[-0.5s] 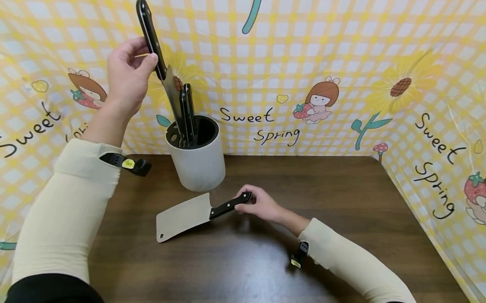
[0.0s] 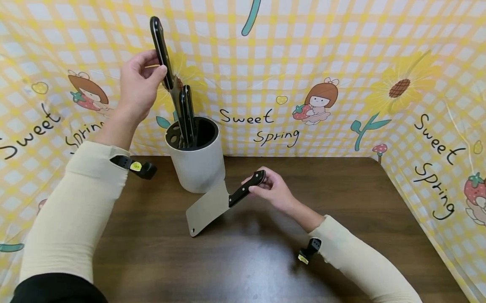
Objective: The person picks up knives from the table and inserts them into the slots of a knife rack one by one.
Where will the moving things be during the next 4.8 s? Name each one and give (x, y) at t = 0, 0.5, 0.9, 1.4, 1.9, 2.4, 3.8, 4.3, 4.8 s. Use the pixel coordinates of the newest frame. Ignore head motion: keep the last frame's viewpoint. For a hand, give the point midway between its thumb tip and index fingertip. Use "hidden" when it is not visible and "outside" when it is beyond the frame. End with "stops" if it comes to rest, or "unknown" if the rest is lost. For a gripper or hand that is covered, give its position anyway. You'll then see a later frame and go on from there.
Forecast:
black-handled kitchen knife: (171, 89) (176, 94) (178, 102) (180, 112) (182, 117) stops
black-handled cleaver: (221, 200) (242, 192) (257, 189) (277, 184) (287, 172) (291, 156) (265, 137) (259, 140) (254, 142)
left hand: (158, 61) (167, 75) (170, 89) (172, 104) (173, 113) (165, 98) (253, 115) (254, 119) (251, 119)
right hand: (242, 185) (261, 172) (275, 167) (292, 157) (301, 143) (298, 125) (261, 103) (256, 103) (253, 101)

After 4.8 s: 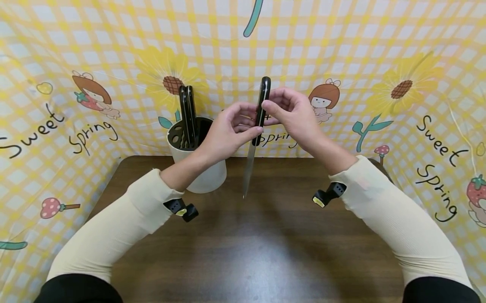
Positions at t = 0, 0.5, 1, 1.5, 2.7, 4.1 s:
black-handled cleaver: (255, 142) (238, 141) (206, 130) (179, 124) (155, 91) (165, 89)
left hand: (252, 120) (233, 117) (198, 107) (167, 94) (137, 59) (151, 60)
right hand: (255, 102) (251, 102) (234, 120) (218, 130) (209, 137) (210, 136)

